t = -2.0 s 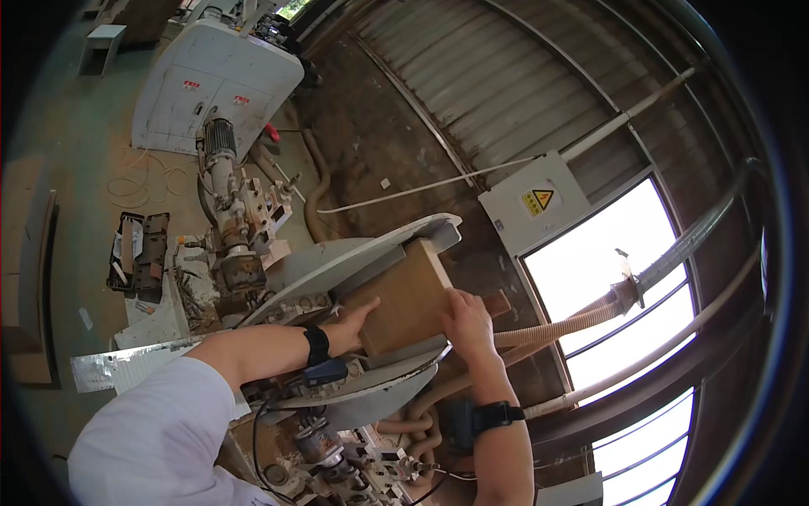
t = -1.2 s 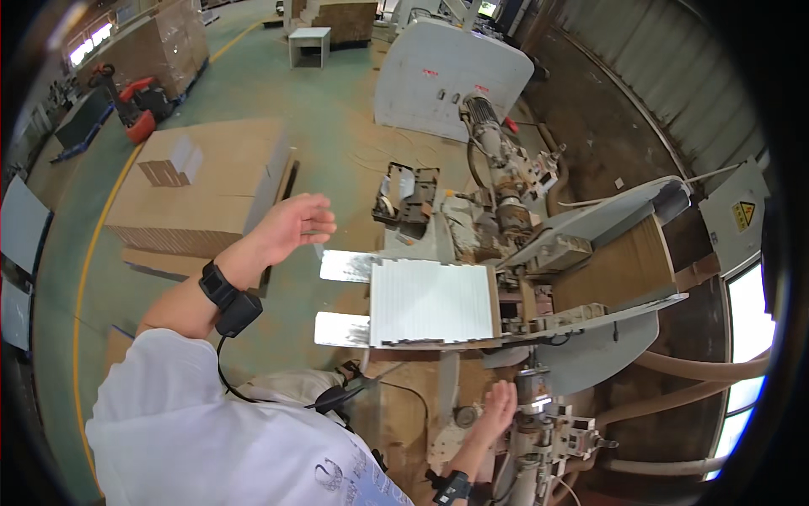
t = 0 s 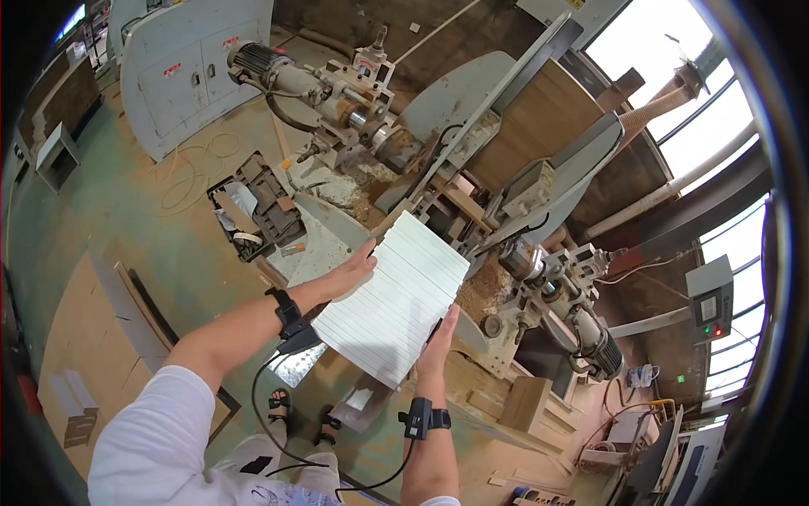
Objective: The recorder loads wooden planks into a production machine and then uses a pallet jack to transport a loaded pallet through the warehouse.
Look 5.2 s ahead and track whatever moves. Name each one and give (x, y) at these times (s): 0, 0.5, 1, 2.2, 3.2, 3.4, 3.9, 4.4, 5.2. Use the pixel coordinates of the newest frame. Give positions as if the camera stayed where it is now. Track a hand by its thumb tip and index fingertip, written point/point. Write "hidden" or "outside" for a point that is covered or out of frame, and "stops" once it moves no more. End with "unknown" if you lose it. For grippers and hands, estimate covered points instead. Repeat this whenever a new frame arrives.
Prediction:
stack of white-edged drilled planks: (377, 316) (384, 316) (347, 340) (348, 378) (314, 383) (321, 422) (288, 419) outside hidden
left hand: (376, 258)/(372, 241) (396, 247)/(388, 231) (327, 290)/(322, 262) (270, 473)/(230, 439) (255, 449)/(245, 413) (252, 451)/(282, 440) (231, 441)/(259, 434) unknown
right hand: (455, 314)/(453, 303) (461, 299)/(461, 289) (398, 332)/(433, 318) (335, 380)/(363, 328) (330, 388)/(340, 325) (304, 419)/(335, 344) (269, 402)/(294, 352) outside unknown

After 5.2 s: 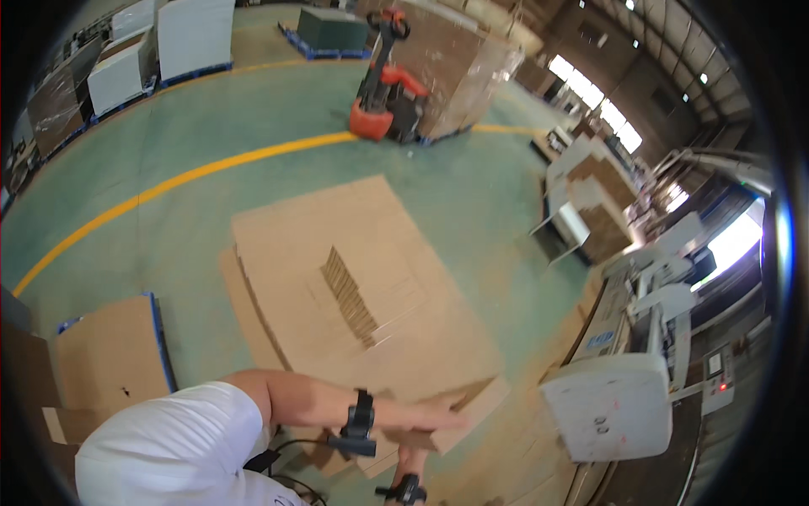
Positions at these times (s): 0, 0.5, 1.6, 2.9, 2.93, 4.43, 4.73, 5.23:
stack of white-edged drilled planks: (453, 412) (410, 308) (404, 319) (314, 324) stops
left hand: (472, 423)/(472, 398) (423, 290)/(417, 282) (416, 314)/(406, 307) (170, 407)/(170, 409) (162, 400)/(163, 401) (116, 205)/(114, 206) (133, 178)/(133, 176) (174, 149)/(173, 151)
right hand: (412, 430)/(411, 421) (397, 316)/(395, 313) (420, 314)/(411, 313) (304, 372)/(307, 376) (296, 372)/(300, 375) (215, 204)/(217, 209) (201, 215)/(203, 221) (248, 164)/(251, 170)

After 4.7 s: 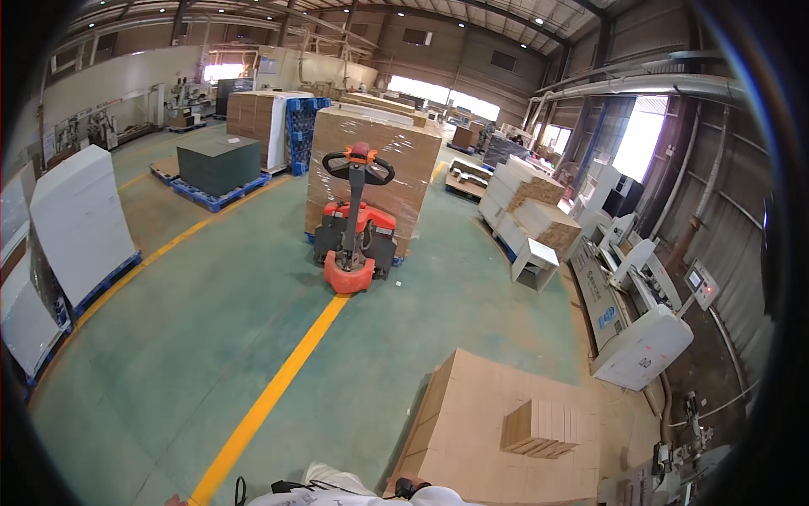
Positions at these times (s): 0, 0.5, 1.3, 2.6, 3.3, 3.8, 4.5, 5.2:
red electric pallet jack: (354, 243) (354, 243) (326, 185) (293, 197) (315, 194) (272, 208) (196, 249) (109, 296)
left hand: outside/(179, 497) (189, 411)/(190, 414) (328, 163)/(328, 156) (266, 243)/(273, 239) (267, 247)/(271, 242) (231, 266)/(236, 260) (142, 321)/(147, 316) (71, 356)/(74, 351)
right hand: (390, 476)/(390, 477) (347, 361)/(352, 364) (392, 162)/(400, 162) (313, 268)/(318, 260) (312, 270)/(317, 266) (283, 304)/(289, 294) (180, 371)/(186, 359) (80, 408)/(89, 405)

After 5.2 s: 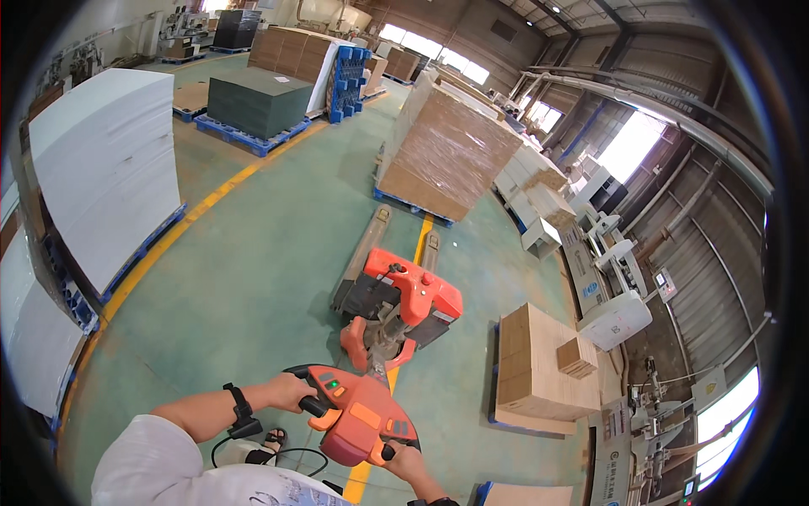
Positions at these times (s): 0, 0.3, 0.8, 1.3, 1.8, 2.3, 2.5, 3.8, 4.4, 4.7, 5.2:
red electric pallet jack: (396, 307) (380, 358) (275, 447) outside hidden hidden hidden outside (111, 463) (73, 365) (76, 250)
left hand: (301, 410)/(307, 400) (259, 448)/(264, 440) (181, 491)/(183, 485) (119, 499)/(117, 493) unknown
right hand: (377, 459)/(385, 446) outside/(351, 492) outside unknown

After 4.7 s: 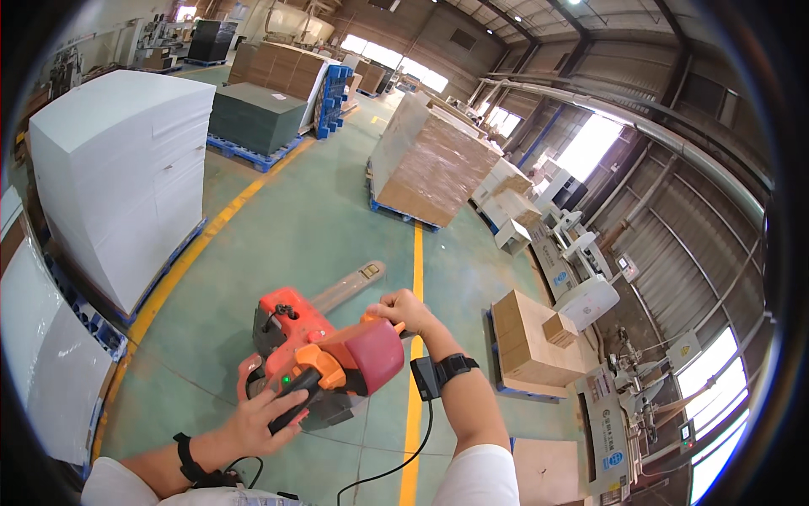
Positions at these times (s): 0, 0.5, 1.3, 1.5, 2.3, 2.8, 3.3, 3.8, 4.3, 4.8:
red electric pallet jack: (298, 348) (236, 246) (236, 142) (246, 128) (276, 106) (302, 97) (320, 89) (322, 91) (336, 91) (348, 102)
left hand: (294, 430)/(299, 393) (193, 236)/(195, 210) (212, 99)/(213, 103) (229, 91)/(229, 96) (281, 79)/(280, 82) (301, 85)/(300, 88) (304, 89)/(305, 90) (326, 84)/(327, 84) (344, 88)/(344, 90) (334, 99)/(334, 103)
right hand: (366, 307)/(385, 319) (284, 184)/(296, 203) (268, 100)/(275, 119) (282, 94)/(287, 113) (321, 90)/(321, 99) (330, 92)/(329, 103) (307, 92)/(310, 97) (328, 94)/(331, 95) (322, 83)/(323, 85) (316, 93)/(316, 95)

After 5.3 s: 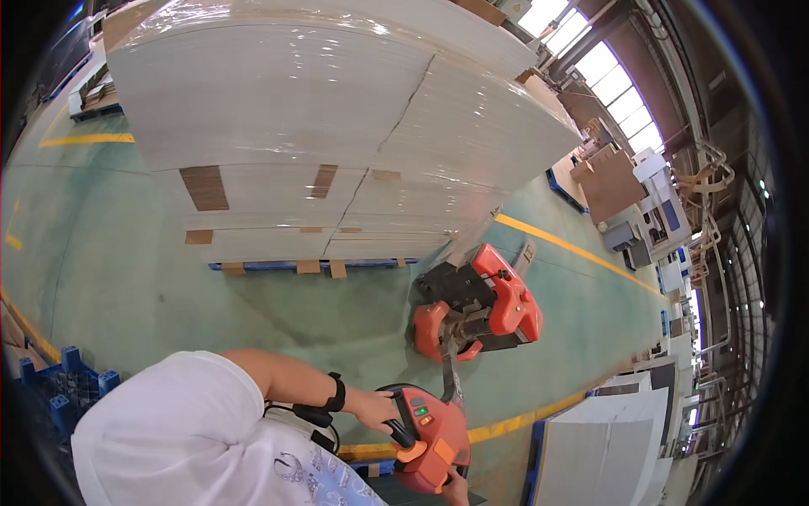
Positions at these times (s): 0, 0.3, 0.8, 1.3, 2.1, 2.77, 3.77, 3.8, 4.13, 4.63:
red electric pallet jack: (475, 310) (436, 304) (391, 319) (288, 334) (73, 265) (37, 195) hidden hidden hidden hidden
left hand: (388, 435)/(389, 422) (303, 422)/(320, 418) (228, 410)/(238, 414) (129, 369)/(138, 377) (52, 242)/(53, 248) unknown
right hand: (444, 478)/(447, 468) (374, 490)/(381, 487) (283, 495)/(291, 496) (162, 476)/(168, 471) (27, 312)/(31, 318) unknown

